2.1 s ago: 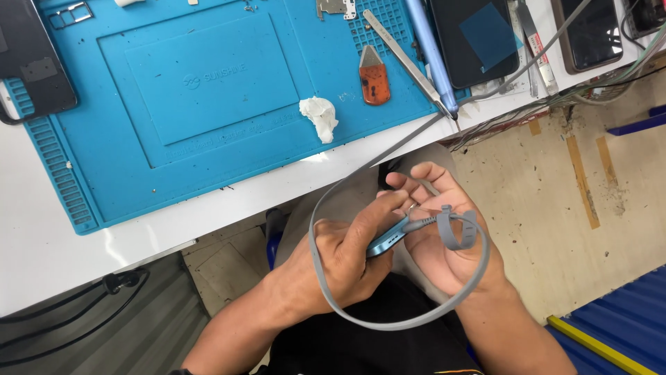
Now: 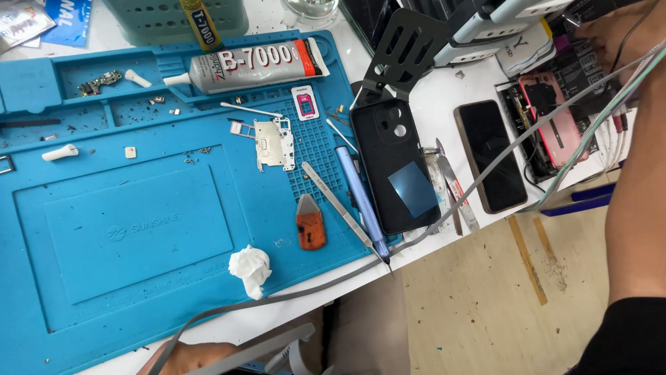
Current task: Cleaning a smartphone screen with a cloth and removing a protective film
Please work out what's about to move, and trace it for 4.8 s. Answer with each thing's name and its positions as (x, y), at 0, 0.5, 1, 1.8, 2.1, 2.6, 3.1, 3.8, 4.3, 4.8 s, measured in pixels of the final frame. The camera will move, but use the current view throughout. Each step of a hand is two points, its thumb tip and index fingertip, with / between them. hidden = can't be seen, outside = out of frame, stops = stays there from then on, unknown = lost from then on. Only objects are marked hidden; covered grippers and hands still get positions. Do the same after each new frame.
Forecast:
light blue smartphone: hidden (254, 368) (301, 341) outside outside outside outside outside outside outside
gray charging cable with strap: hidden (212, 304) (266, 281) outside outside outside outside outside outside outside
right hand: (594, 44)/(586, 41) (582, 50)/(566, 40) (577, 290)/(557, 281) outside outside outside outside outside outside outside

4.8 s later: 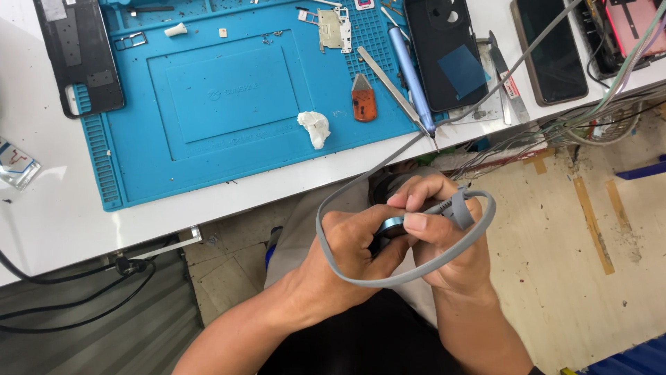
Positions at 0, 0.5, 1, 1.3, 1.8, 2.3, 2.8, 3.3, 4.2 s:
light blue smartphone: (389, 231) (363, 212) (371, 215) (403, 245) (411, 263) (409, 226) (453, 221) (452, 238) (264, 188)
gray charging cable with strap: (401, 278) (412, 330) (410, 348) (385, 302) (371, 243) (260, 106) (311, 191) (352, 271) (361, 317)
left hand: (404, 234)/(411, 221) (371, 229)/(400, 192) (390, 230)/(400, 187) (415, 257)/(395, 174) (432, 265)/(421, 189) (383, 191)/(372, 171) (396, 240)/(389, 206) (406, 300)/(377, 223) (271, 170)/(271, 161)
right hand: (413, 221)/(412, 208) (410, 224)/(435, 190) (409, 228)/(441, 195) (432, 260)/(422, 211) (422, 264)/(423, 206) (430, 291)/(431, 266) (492, 240)/(498, 221) (485, 242)/(494, 244) (312, 133)/(307, 111)

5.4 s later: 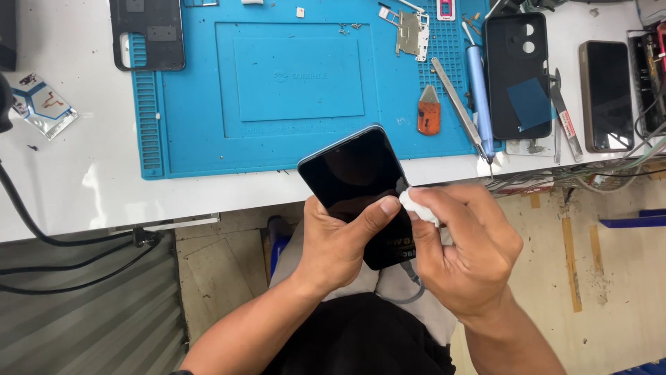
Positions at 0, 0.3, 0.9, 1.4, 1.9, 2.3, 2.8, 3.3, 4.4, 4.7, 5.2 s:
light blue smartphone: (363, 196) (355, 195) (361, 118) (364, 101) (368, 102) (367, 101) (360, 80) (356, 81) (364, 95) (365, 94) (369, 104)
gray charging cable with strap: (416, 292) (423, 287) (397, 250) (379, 225) (367, 204) (368, 214) (389, 207) (373, 194) (383, 220) (376, 209) (383, 216)
crumpled white tissue: (418, 206) (433, 192) (556, 31) outside outside outside (439, 126) (420, 151) (434, 182) (415, 169) (417, 109)
left hand: (392, 199)/(383, 197) (378, 193)/(371, 187) (386, 112)/(380, 98) (382, 90)/(388, 82) (385, 88)/(389, 80) (383, 86)/(388, 72) (377, 71)/(378, 66) (380, 78)/(375, 73) (386, 94)/(383, 87) (388, 97)/(383, 90) (392, 103)/(391, 100)
right hand: (417, 199)/(417, 189) (432, 192)/(430, 175) (553, 36)/(579, 18) outside outside outside (437, 141)/(438, 116) (406, 151)/(418, 137) (422, 182)/(432, 166) (408, 169)/(416, 153) (407, 110)/(418, 96)

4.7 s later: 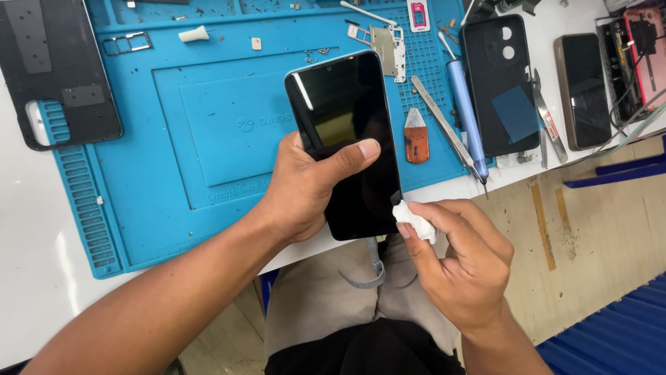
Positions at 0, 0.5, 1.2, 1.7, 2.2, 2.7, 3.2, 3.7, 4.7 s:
light blue smartphone: (347, 145) (353, 155) (360, 168) (363, 172) (358, 167) (377, 193) stops
gray charging cable with strap: (380, 278) (389, 286) (375, 304) (373, 308) (371, 302) (368, 317) (361, 313) (363, 329) (343, 322)
crumpled white tissue: (414, 221) (409, 160) (413, 100) (417, 107) (400, 198) (431, 161) (481, 107) (424, 268) (408, 210)
left hand: (374, 148)/(366, 136) (380, 154)/(376, 147) (383, 163)/(378, 156) (387, 168)/(373, 163) (383, 167)/(373, 159) (399, 196)/(380, 196) (401, 201)/(369, 201) (394, 194)/(388, 181) (398, 198)/(376, 199)
right hand: (406, 221)/(413, 203) (398, 160)/(409, 145) (398, 100)/(406, 85) (404, 106)/(412, 93) (410, 192)/(402, 181) (426, 157)/(435, 140) (465, 101)/(483, 91) (434, 257)/(430, 256) (431, 208)/(411, 207)

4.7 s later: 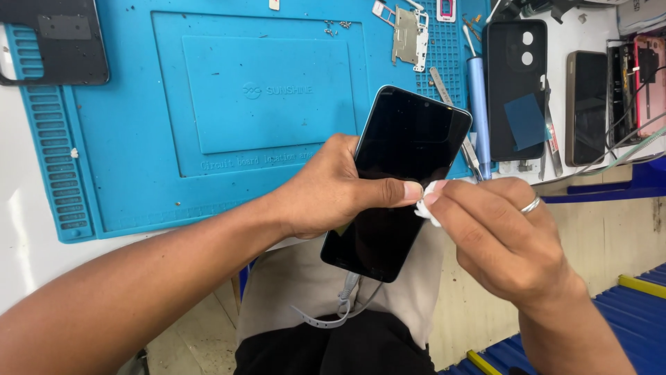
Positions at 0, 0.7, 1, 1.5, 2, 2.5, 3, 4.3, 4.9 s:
light blue smartphone: (396, 183) (392, 181) (389, 192) (392, 194) (390, 195) (392, 210) (396, 205) (422, 252) (427, 251)
gray charging cable with strap: (347, 312) (346, 310) (336, 320) (332, 313) (337, 322) (323, 350) (341, 352) (345, 309) (337, 315)
crumpled white tissue: (428, 203) (403, 236) (436, 186) (505, 137) (398, 251) (492, 150) (495, 158) (411, 160) (411, 160)
left hand: (419, 190)/(394, 188) (415, 188)/(392, 187) (415, 194)/(394, 195) (415, 198)/(393, 198) (413, 197)/(382, 193) (411, 208)/(414, 194) (415, 202)/(422, 188) (423, 279)/(394, 270) (425, 273)/(397, 267)
right hand: (453, 204)/(432, 200) (413, 235)/(408, 238) (464, 190)/(439, 180) (547, 131)/(511, 128) (411, 256)/(410, 252) (547, 143)/(503, 138) (507, 158)/(507, 144) (488, 175)/(488, 138) (484, 252)/(460, 256)

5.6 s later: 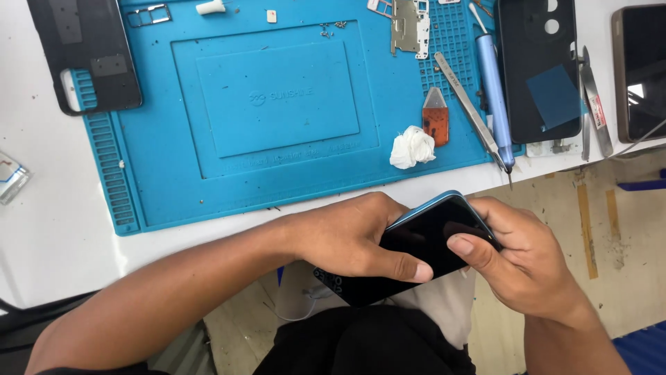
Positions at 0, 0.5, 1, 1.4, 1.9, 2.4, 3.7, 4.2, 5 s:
light blue smartphone: (411, 248) (438, 272) (465, 282) (448, 279) (503, 250) (380, 276) (362, 259) (382, 267) (404, 281)
gray charging cable with strap: (297, 318) (318, 310) (327, 313) (309, 283) (338, 174) (275, 166) (261, 132) (284, 129) (317, 132)
crumpled white tissue: (412, 147) (412, 147) (412, 147) (412, 147) (412, 147) (412, 147) (475, 299) (446, 271) (464, 253)
left hand: (427, 274)/(403, 264) (385, 171)/(431, 205) (283, 233)/(277, 248) outside (275, 319)/(397, 321) (385, 297)/(360, 258) (380, 270)/(352, 225) (399, 277)/(376, 239) (420, 288)/(395, 253)
right hand: (459, 239)/(449, 226) (507, 264)/(501, 243) (542, 283)/(536, 268) (518, 289)/(508, 263) (555, 301)/(547, 252) (420, 333)/(428, 297) (463, 297)/(479, 280) (435, 270)/(449, 256) (453, 252)/(466, 243)

